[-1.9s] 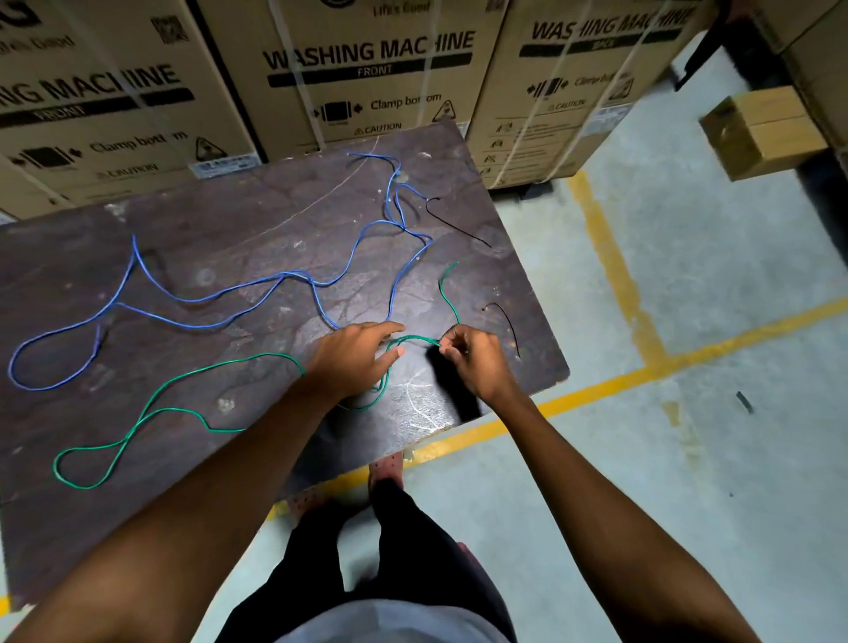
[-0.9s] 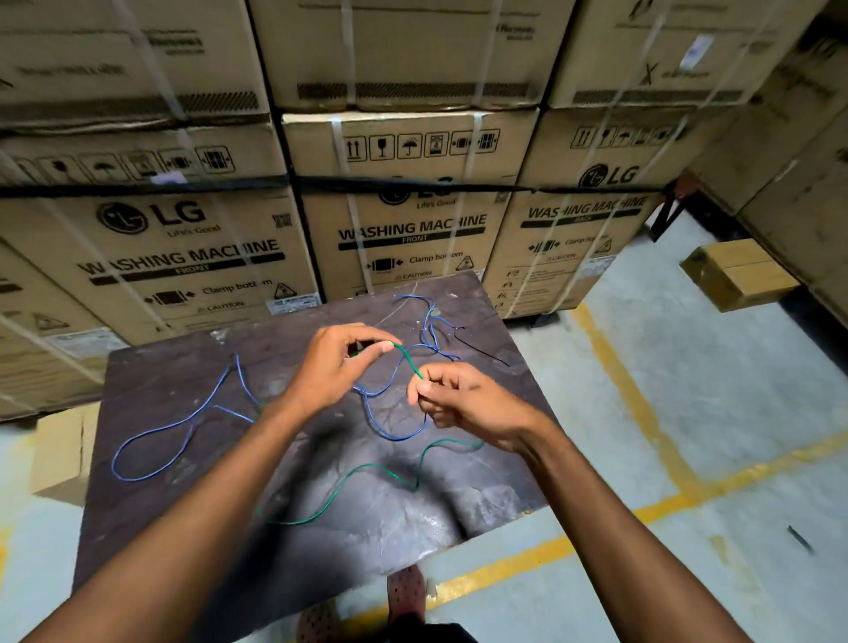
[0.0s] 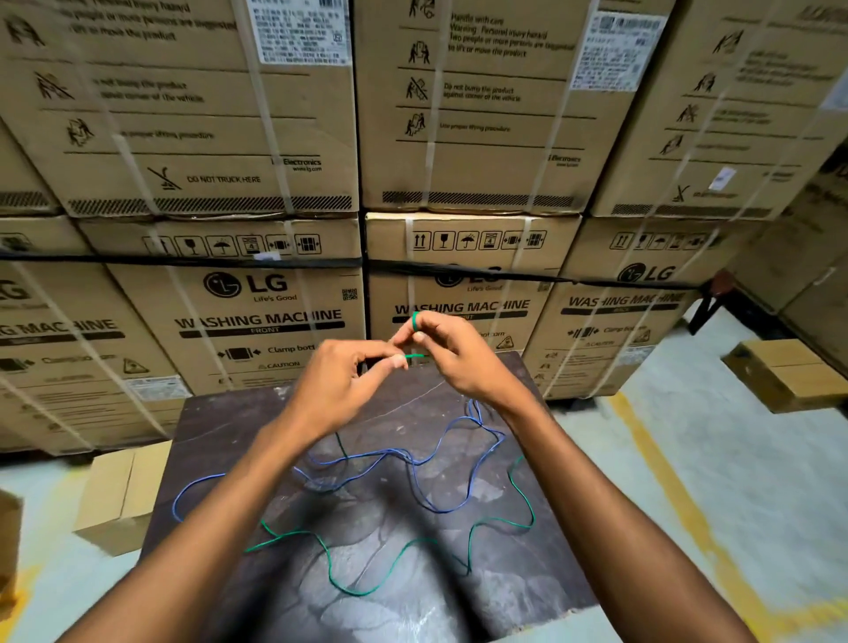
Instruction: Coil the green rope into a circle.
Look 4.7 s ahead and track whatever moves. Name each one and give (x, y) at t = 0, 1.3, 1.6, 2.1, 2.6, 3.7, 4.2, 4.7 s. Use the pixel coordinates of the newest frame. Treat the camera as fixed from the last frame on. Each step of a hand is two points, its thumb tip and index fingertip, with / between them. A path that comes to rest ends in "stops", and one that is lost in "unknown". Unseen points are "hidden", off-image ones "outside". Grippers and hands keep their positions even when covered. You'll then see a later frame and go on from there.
green rope: (412, 355) (398, 303) (373, 312) (375, 280) (373, 248) (381, 213) (342, 302) (356, 271)
left hand: (401, 358)/(408, 366) (373, 343)/(384, 346) (350, 306)/(352, 310) (344, 290)/(354, 294) (353, 329)/(367, 337) (344, 329)/(360, 342) (311, 290)/(312, 293) (324, 277)/(332, 298)
right hand: (418, 333)/(401, 340) (402, 266)/(383, 264) (377, 313)/(364, 324) (372, 273)/(349, 273) (369, 250)/(349, 240) (374, 217)/(352, 206) (350, 307)/(341, 326) (349, 264)/(321, 260)

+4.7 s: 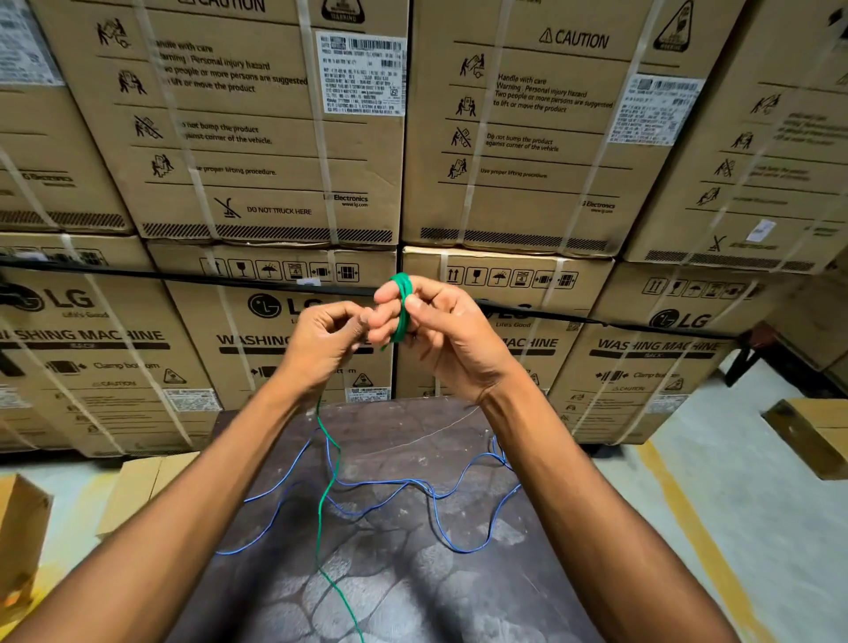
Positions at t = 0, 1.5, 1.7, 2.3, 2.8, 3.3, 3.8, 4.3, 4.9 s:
green rope: (401, 305) (392, 339) (401, 337) (405, 309) (424, 263) (405, 317) (392, 320) (409, 259) (374, 341)
left hand: (374, 309)/(379, 329) (366, 307)/(361, 307) (363, 316)/(360, 316) (360, 329)/(366, 319) (387, 362)/(400, 370) (357, 337)/(362, 355) (352, 303)/(364, 313) (379, 372)/(391, 386) (339, 285)/(347, 299)
right hand: (402, 300)/(379, 296) (392, 341)/(383, 359) (399, 340)/(387, 354) (406, 308)/(385, 304) (419, 269)/(411, 241) (406, 330)/(390, 326) (389, 320)/(364, 315) (413, 263)/(396, 242) (381, 346)/(362, 350)

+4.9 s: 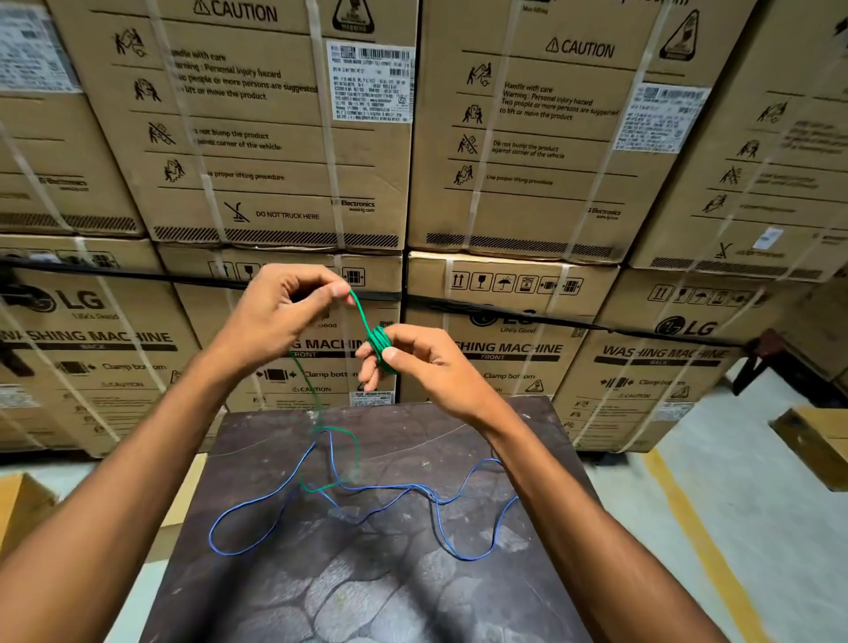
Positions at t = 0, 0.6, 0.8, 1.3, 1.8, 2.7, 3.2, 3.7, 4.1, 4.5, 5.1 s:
green rope: (380, 345) (417, 256) (418, 267) (384, 334) (407, 257) (381, 326) (412, 268) (377, 345) (396, 288) (397, 271) (382, 358)
left hand: (346, 289)/(354, 302) (386, 372)/(404, 380) (376, 380)/(390, 390) (351, 285)/(361, 295) (392, 367)/(409, 374) (356, 305)/(366, 315) (394, 374)/(412, 384) (345, 300)/(353, 312) (380, 324)/(392, 334) (390, 368)/(405, 368) (358, 320)/(356, 317)
right hand: (387, 349)/(368, 353) (417, 259)/(399, 243) (418, 280)/(401, 267) (388, 336)/(365, 340) (411, 258)/(389, 242) (386, 318)/(356, 318) (415, 274)/(398, 256) (385, 350)/(366, 351) (402, 287)/(374, 270) (406, 281)/(386, 266) (392, 365)/(372, 370)

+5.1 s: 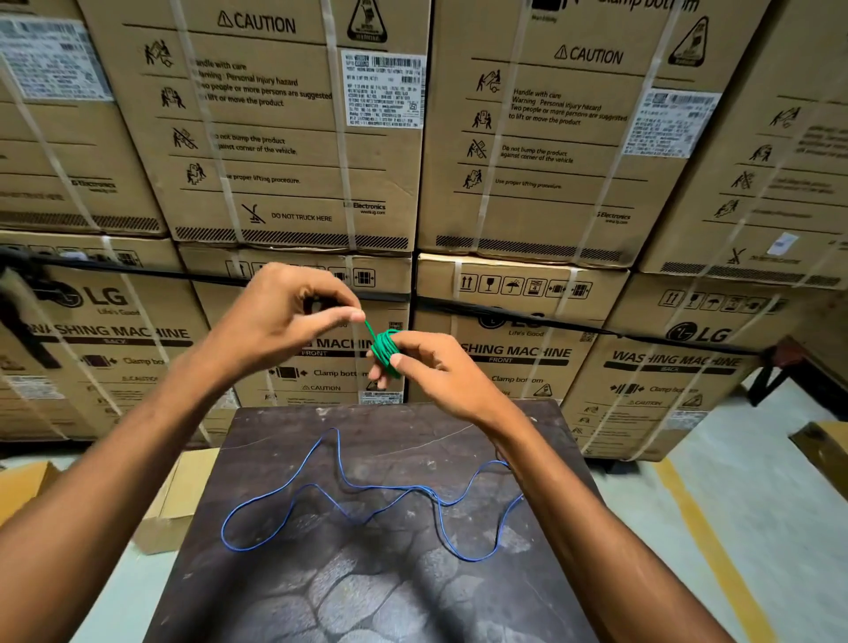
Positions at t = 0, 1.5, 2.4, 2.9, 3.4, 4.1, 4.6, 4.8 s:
green rope: (386, 350) (391, 346) (402, 330) (396, 328) (380, 323) (367, 321) (369, 331) (366, 335)
left hand: (362, 313)/(361, 310) (370, 324)/(370, 317) (377, 334)/(384, 312) (378, 333)/(380, 318) (368, 318)/(366, 304) (353, 315)/(357, 298) (353, 327)/(357, 314) (357, 332)/(352, 324)
right hand: (395, 358)/(376, 362) (396, 342)/(378, 347) (407, 322)/(392, 323) (401, 317)/(374, 313) (384, 297)/(368, 301) (374, 306)/(384, 309) (378, 325)/(383, 318) (376, 330)/(384, 323)

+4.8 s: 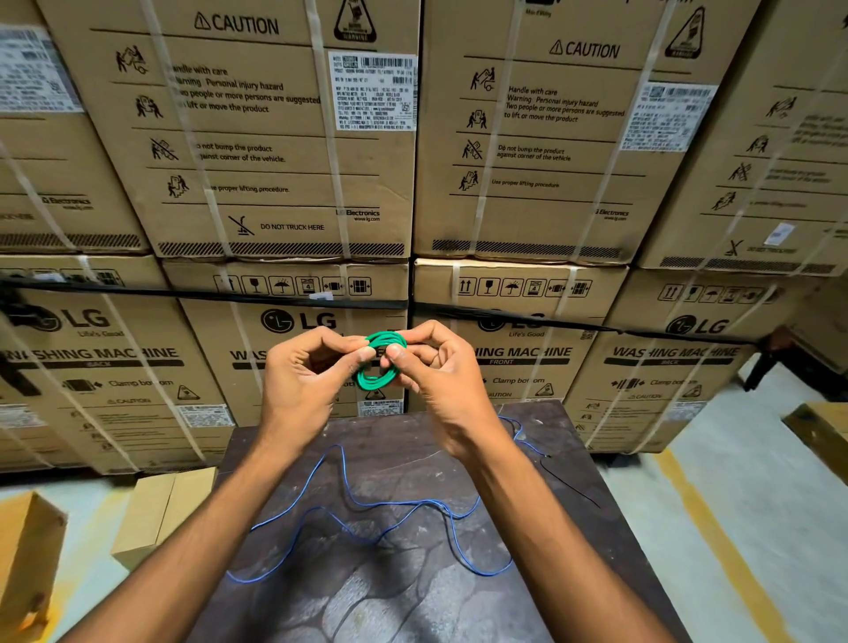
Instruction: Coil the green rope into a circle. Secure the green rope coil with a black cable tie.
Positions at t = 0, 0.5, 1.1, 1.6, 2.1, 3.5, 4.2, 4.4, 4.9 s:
green rope: (379, 359) (380, 370) (375, 370) (384, 359) (379, 367) (366, 374) (456, 418) (471, 441) (525, 521)
left hand: (369, 356)/(363, 349) (378, 359)/(365, 347) (368, 366)/(359, 355) (377, 352)/(368, 345) (370, 355)/(375, 330) (356, 356)/(382, 366) (456, 410)/(457, 421) (473, 433)/(467, 450) (523, 513)/(520, 528)
right hand: (388, 353)/(397, 345) (391, 359)/(401, 351) (385, 362)/(392, 355) (402, 353)/(406, 344) (395, 359)/(401, 354) (396, 358)/(390, 354) (480, 427)/(499, 389) (502, 449)/(513, 422) (563, 541)/(561, 534)

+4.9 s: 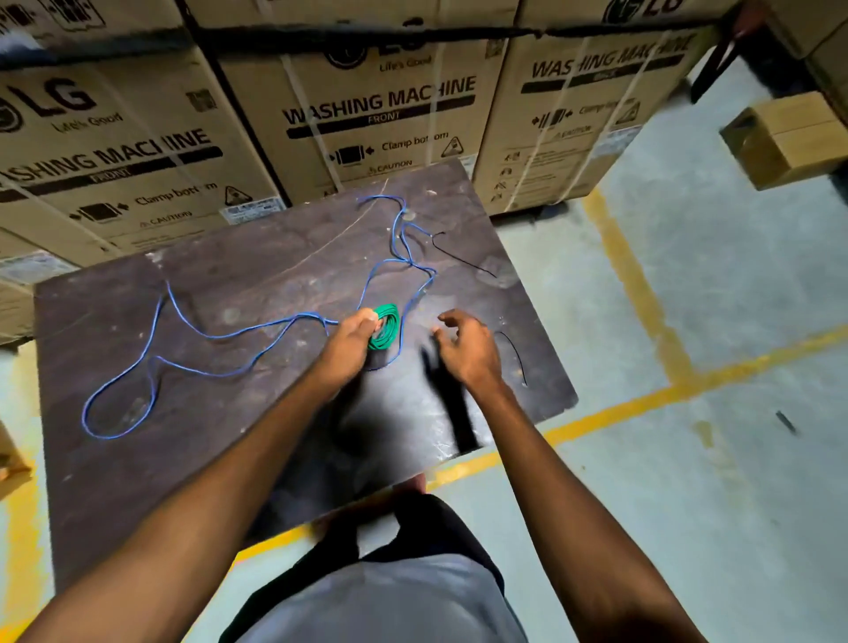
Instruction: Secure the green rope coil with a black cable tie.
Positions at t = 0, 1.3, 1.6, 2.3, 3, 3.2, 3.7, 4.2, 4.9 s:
green rope: (384, 326) (411, 350) (411, 350) (392, 333) (296, 280) (295, 280) (269, 285) stops
black cable tie: (515, 353) (513, 315) (488, 317) (471, 328) (341, 206) (309, 217) (276, 293) (261, 299) (266, 304)
left hand: (382, 318)/(378, 335) (407, 338)/(400, 354) (408, 340)/(400, 356) (392, 319)/(382, 337) (271, 267)/(285, 267) (271, 267)/(296, 268) (253, 260)/(261, 290) (247, 258)/(251, 295) (250, 266)/(250, 296)
right hand: (437, 330)/(438, 323) (497, 349)/(494, 349) (476, 342)/(479, 343) (464, 283)/(458, 282) (351, 157)/(343, 155) (314, 176)/(307, 179) (272, 225)/(279, 224) (260, 238)/(266, 235) (260, 248)/(265, 244)

